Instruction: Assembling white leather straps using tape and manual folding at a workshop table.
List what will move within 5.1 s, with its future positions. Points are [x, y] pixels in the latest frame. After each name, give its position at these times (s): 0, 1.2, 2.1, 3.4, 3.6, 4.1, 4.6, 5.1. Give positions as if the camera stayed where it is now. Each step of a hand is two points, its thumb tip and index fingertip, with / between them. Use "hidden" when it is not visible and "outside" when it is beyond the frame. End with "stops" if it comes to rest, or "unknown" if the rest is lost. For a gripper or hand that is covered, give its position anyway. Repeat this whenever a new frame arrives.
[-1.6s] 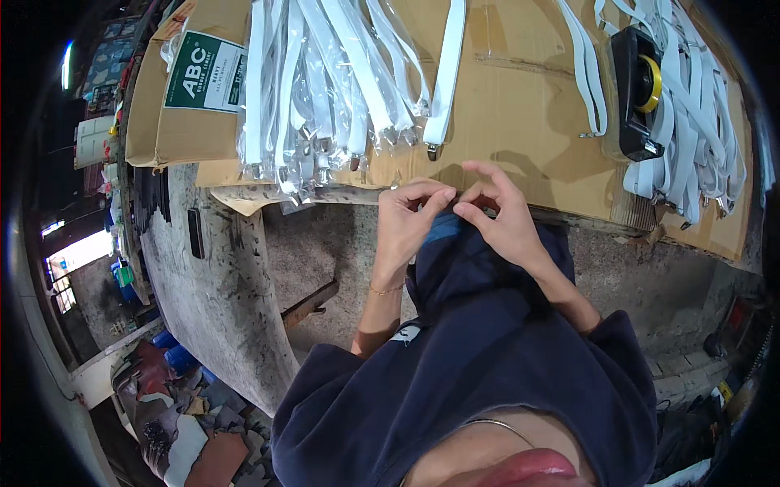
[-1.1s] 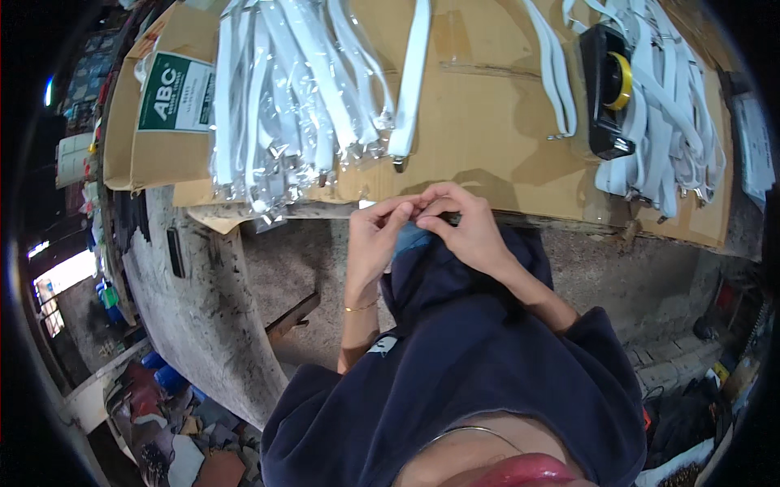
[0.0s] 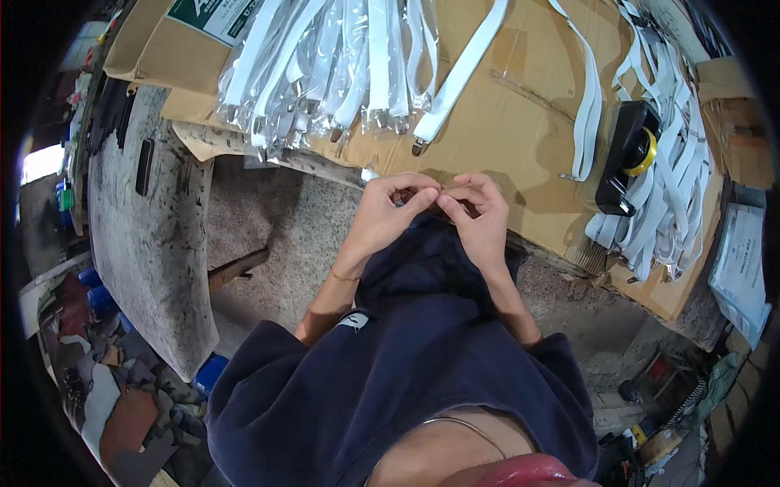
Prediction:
white Y-shaped suspenders: [467, 63] [488, 54] [501, 55] [503, 57] [506, 66] [510, 58] [517, 81] [497, 90]
clear plastic sleeve: [439, 197] [430, 191] [451, 187] [437, 173] [436, 176] [449, 188] [452, 186] [447, 180]
left hand: [434, 197]/[435, 194] [426, 186]/[419, 183] [455, 173]/[455, 164] [464, 133]/[446, 129] [462, 137]/[436, 135] [469, 157]/[437, 159] [470, 164]/[440, 163] [472, 145]/[445, 139]
right hand: [441, 200]/[453, 182] [494, 132]/[495, 142] [469, 156]/[488, 126] [481, 108]/[473, 103] [487, 103]/[475, 101] [488, 110]/[481, 106] [505, 101]/[494, 91] [513, 91]/[500, 86]

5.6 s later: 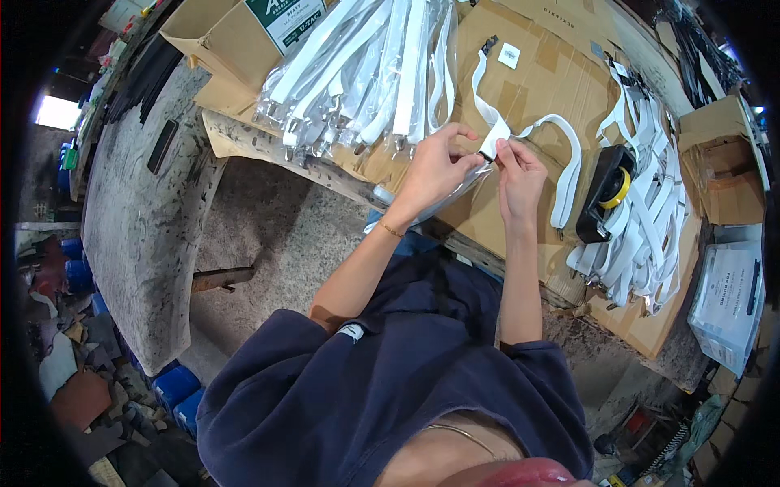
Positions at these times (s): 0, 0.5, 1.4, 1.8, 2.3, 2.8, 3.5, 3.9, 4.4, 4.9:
white Y-shaped suspenders: [497, 134] [484, 147] [461, 172] [472, 146] [482, 121] [507, 81] [583, 81] [579, 74] [559, 53] [555, 49]
clear plastic sleeve: [448, 201] [433, 213] [368, 223] [363, 224] [430, 194] [418, 141] [482, 94] stops
pile of plastic-sleeved white suspenders: [362, 75] [362, 75] [362, 75] [362, 75] [362, 75] [362, 75] [362, 75] [362, 75] [362, 75] [353, 53]
left hand: [479, 162]/[469, 142] [473, 172]/[464, 147] [457, 185]/[445, 169] [463, 164]/[450, 146] [477, 147]/[473, 139] [481, 75]/[478, 60] [569, 46]/[566, 38] [392, 85]/[380, 67] [474, 147]/[464, 111] [438, 102]/[437, 76]
right hand: [500, 143]/[495, 138] [493, 134]/[484, 133] [457, 147]/[452, 152] [467, 140]/[469, 139] [479, 129]/[487, 135] [543, 202]/[544, 201] [543, 207]/[549, 199] [539, 206]/[553, 195] [547, 193]/[559, 186] [554, 197]/[564, 191]

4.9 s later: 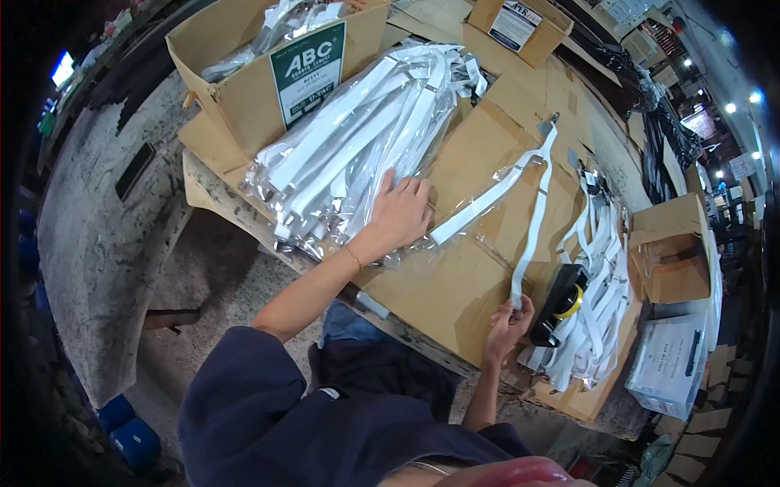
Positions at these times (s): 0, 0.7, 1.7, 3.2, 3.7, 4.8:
white Y-shaped suspenders: [545, 177] [553, 190] [538, 256] stops
clear plastic sleeve: hidden hidden [344, 288] [462, 377] [525, 417] [454, 378]
pile of plastic-sleeved white suspenders: [360, 146] [358, 141] [361, 185] stops
left hand: [425, 209]/[429, 182] [388, 203]/[392, 191] [327, 282]/[326, 271] [355, 294]/[346, 260] [471, 363]/[479, 328] [464, 317]/[460, 318]
right hand: [512, 302]/[521, 296] [507, 298]/[518, 295] [380, 319]/[385, 310] [618, 413]/[618, 409] [651, 424]/[659, 413] [456, 369]/[453, 367]

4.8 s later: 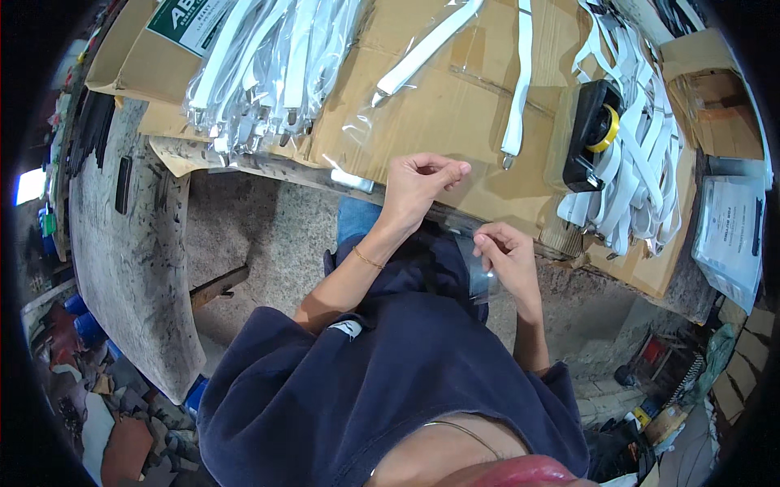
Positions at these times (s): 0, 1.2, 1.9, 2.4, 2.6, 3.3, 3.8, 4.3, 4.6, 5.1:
white Y-shaped suspenders: [525, 55] [525, 55] [525, 55] [525, 55] [525, 55] [525, 55] [527, 73] [517, 62] [510, 58] [512, 55]
clear plastic sleeve: [475, 250] [465, 225] [444, 230] [438, 191] [479, 191] [501, 207] [490, 199] [489, 203] [489, 200] [481, 195]
left hand: [463, 167]/[461, 170] [477, 193]/[475, 189] [465, 180]/[463, 174] [346, 79]/[355, 82] [386, 95]/[392, 101] [500, 182]/[499, 166] [492, 180]/[488, 179] [487, 176]/[481, 176] [489, 174]/[485, 173] [491, 170]/[491, 168]
right hand: [478, 238]/[476, 236] [471, 215]/[474, 196] [462, 195]/[462, 192] [499, 301]/[498, 294] [555, 318]/[562, 302] [513, 193]/[517, 190] [514, 145]/[525, 144] [519, 123]/[516, 129] [507, 128]/[506, 134] [499, 133]/[498, 126]

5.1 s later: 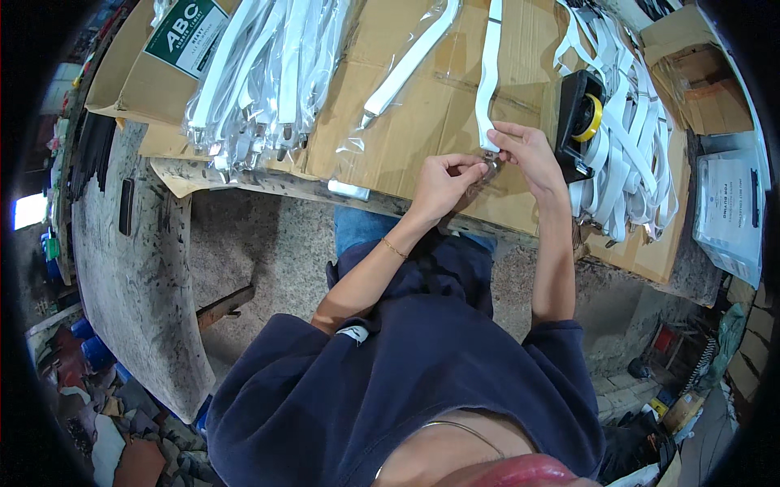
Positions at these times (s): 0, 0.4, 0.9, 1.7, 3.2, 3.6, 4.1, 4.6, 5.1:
white Y-shaped suspenders: [491, 55] [495, 52] [501, 44] [494, 38] [490, 21] [473, 12] [494, 13] [490, 12] [499, 7]
clear plastic sleeve: [475, 195] [471, 192] [470, 185] [483, 166] [504, 142] [494, 138] [510, 147] [507, 145] [515, 137]
left hand: [483, 170]/[483, 168] [484, 163]/[485, 168] [481, 150]/[487, 157] [485, 114]/[461, 112] [494, 46]/[482, 49] [483, 39]/[478, 36] [497, 27]/[485, 26] [493, 24]/[483, 27] [496, 20]/[498, 24]
right hand: [488, 133]/[487, 127] [485, 134]/[487, 135] [481, 128]/[483, 139] [487, 78]/[479, 84] [490, 28]/[487, 32] [485, 18]/[477, 24] [500, 14]/[493, 16] [494, 10]/[490, 12] [490, 14]/[486, 6]

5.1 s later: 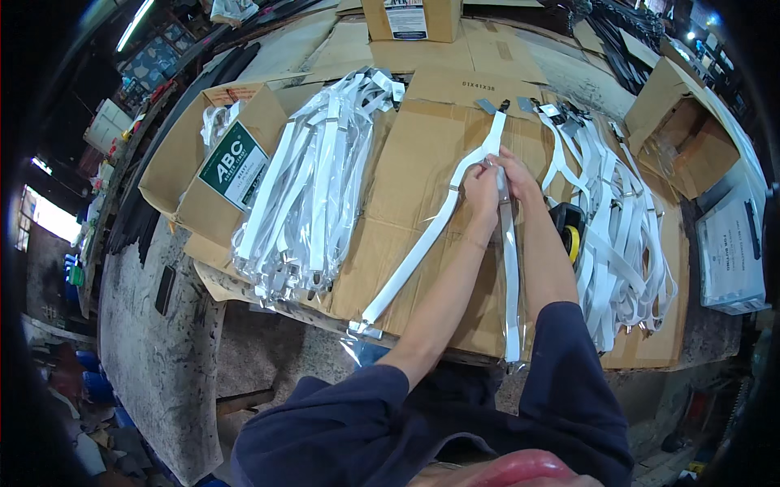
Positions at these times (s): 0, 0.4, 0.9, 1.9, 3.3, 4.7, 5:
white Y-shaped suspenders: [489, 149] [485, 147] [484, 146] [481, 147] [480, 150] [441, 248] [438, 253]
clear plastic sleeve: [412, 259] [426, 243] [422, 231] [426, 227] [418, 238] [350, 373] [351, 374]
clear plastic sleeve: [512, 270] [506, 275] [506, 275] [506, 275] [506, 275] [488, 325] [492, 330]
left hand: [487, 163]/[490, 165] [445, 161]/[436, 159] [458, 175]/[446, 167] [460, 173]/[451, 174] [409, 259]/[386, 245] [425, 265]/[426, 263] [427, 264]/[424, 257]
right hand: [484, 154]/[480, 145] [485, 152]/[481, 144] [482, 152]/[478, 144] [475, 154]/[474, 148] [473, 157]/[474, 150] [452, 246]/[435, 255] [441, 268]/[432, 269]

